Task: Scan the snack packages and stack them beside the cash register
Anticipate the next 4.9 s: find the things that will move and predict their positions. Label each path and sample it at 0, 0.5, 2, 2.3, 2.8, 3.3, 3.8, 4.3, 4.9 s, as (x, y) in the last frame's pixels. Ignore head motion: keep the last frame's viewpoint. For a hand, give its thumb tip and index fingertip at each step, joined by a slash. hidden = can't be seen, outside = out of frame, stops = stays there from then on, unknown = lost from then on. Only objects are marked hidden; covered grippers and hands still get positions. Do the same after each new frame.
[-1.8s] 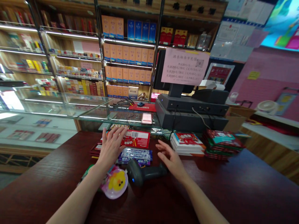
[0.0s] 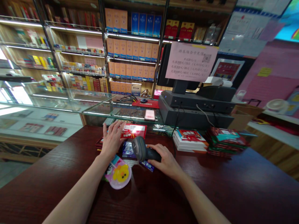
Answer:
red snack packet with blue ends: (132, 131) (132, 130) (145, 137) (144, 137) (148, 135) (153, 134) (162, 132) (177, 132) (191, 135)
black handheld barcode scanner: (145, 152) (143, 160) stops
left hand: (123, 135)/(126, 123) (123, 135)/(126, 122) (133, 139)/(137, 126) (131, 139)/(137, 125) (138, 139)/(139, 124) (142, 138)/(141, 127) (152, 136)/(149, 130) (165, 137)/(164, 133) (179, 142)/(179, 135)
right hand: (150, 160)/(147, 147) (149, 169)/(144, 153) (160, 147)/(159, 135) (159, 147)/(158, 135) (162, 145)/(162, 134) (165, 143)/(166, 135) (176, 138)/(175, 134) (191, 141)/(191, 138) (203, 145)/(203, 140)

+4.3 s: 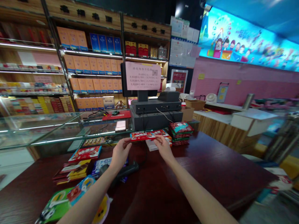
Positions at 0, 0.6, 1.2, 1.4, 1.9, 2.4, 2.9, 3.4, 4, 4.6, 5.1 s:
red snack packet with blue ends: (143, 136) (155, 135) stops
left hand: (131, 143)/(131, 140) (146, 144)/(146, 138) (150, 146)/(149, 136) (151, 146)/(150, 136) (152, 147)/(151, 136) (151, 148)/(151, 137) (151, 148)/(150, 136) (141, 148)/(142, 138) (118, 151)/(120, 143) (100, 155)/(101, 147) (83, 155)/(82, 151)
right hand: (154, 140)/(155, 137) (165, 140)/(166, 136) (166, 139)/(167, 132) (167, 139)/(168, 131) (168, 141)/(168, 132) (167, 141)/(168, 132) (168, 142)/(168, 132) (157, 143)/(157, 132) (139, 147)/(138, 137) (125, 153)/(122, 142) (108, 156)/(107, 148)

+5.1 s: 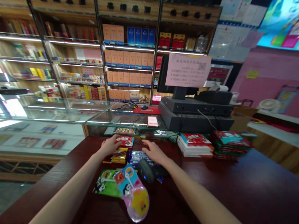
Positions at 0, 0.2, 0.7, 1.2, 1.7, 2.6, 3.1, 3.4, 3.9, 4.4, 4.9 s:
red snack packet with blue ends: (123, 141) (123, 141) (123, 142) (123, 141) (128, 140) (158, 140) (158, 140) (158, 140) (160, 140) (163, 144) (164, 145)
left hand: (121, 142)/(120, 138) (117, 139)/(116, 137) (115, 138)/(114, 137) (115, 138)/(115, 135) (117, 136)/(118, 133) (148, 141)/(146, 135) (144, 145)/(146, 137) (145, 146)/(146, 136) (145, 147)/(148, 136) (150, 144)/(150, 139) (151, 151)/(149, 131)
right hand: (143, 149)/(141, 141) (140, 147)/(138, 140) (134, 146)/(130, 139) (131, 145)/(131, 137) (139, 145)/(137, 136) (171, 151)/(169, 139) (172, 154)/(171, 140) (173, 154)/(171, 141) (175, 154)/(174, 142) (179, 150)/(177, 147) (180, 148)/(177, 146)

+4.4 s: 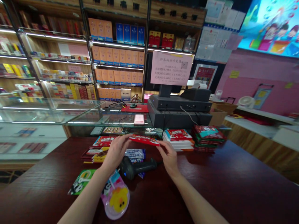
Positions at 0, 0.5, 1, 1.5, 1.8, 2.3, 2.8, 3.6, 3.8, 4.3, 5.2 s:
red snack packet with blue ends: (144, 140) (145, 142) (142, 146) (139, 142) (131, 138) (122, 134) (121, 134) (123, 135) (122, 135) (122, 135) (120, 134)
black handheld barcode scanner: (135, 167) (135, 167) (135, 167) (135, 167) (135, 167) (135, 168) (134, 165) (137, 156) (136, 157) (138, 155) (140, 153)
left hand: (130, 141)/(132, 136) (133, 148)/(130, 129) (132, 151)/(134, 132) (131, 150)/(131, 133) (123, 145)/(122, 130) (115, 142)/(113, 127) (114, 142)/(112, 127) (115, 142)/(114, 128) (115, 142)/(113, 128) (114, 143)/(113, 128) (112, 142)/(111, 128)
right hand: (159, 146)/(157, 143) (160, 144)/(158, 142) (158, 144)/(156, 141) (158, 145)/(157, 135) (154, 149)/(154, 139) (141, 176)/(136, 160) (140, 172)/(135, 160) (141, 165)/(138, 152) (141, 166)/(138, 152) (143, 164)/(140, 150) (145, 163)/(144, 144)

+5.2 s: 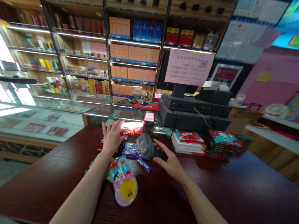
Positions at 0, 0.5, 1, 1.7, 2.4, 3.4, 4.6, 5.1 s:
red snack packet with blue ends: (131, 128) (131, 128) (133, 128) (142, 134) (147, 136) (153, 135) (170, 131) (188, 134)
black handheld barcode scanner: (149, 149) (148, 151) (142, 163) (146, 162) stops
left hand: (124, 134)/(124, 121) (124, 135)/(124, 121) (125, 134)/(125, 120) (133, 138)/(135, 124) (136, 140)/(141, 124) (141, 135)/(140, 133) (155, 140)/(158, 131) (174, 146)/(177, 133)
right hand: (154, 158)/(154, 140) (153, 161)/(154, 140) (148, 171)/(143, 152) (160, 147)/(161, 136) (160, 146)/(160, 137) (166, 142)/(166, 141) (182, 141)/(187, 131) (200, 144)/(206, 134)

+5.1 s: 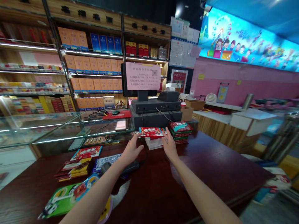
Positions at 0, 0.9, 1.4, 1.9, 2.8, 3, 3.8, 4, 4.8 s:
left hand: (142, 146)/(143, 134) (149, 148)/(150, 135) (151, 148)/(150, 136) (153, 147)/(152, 134) (150, 148)/(150, 135) (148, 149)/(147, 136) (124, 150)/(128, 143) (113, 150)/(119, 145) (85, 154)/(89, 148)
right hand: (163, 137)/(166, 127) (167, 139)/(166, 128) (170, 142)/(168, 130) (170, 140)/(168, 128) (168, 141)/(166, 129) (165, 143)/(162, 130) (142, 147)/(136, 138) (135, 148)/(129, 140) (116, 151)/(110, 145)

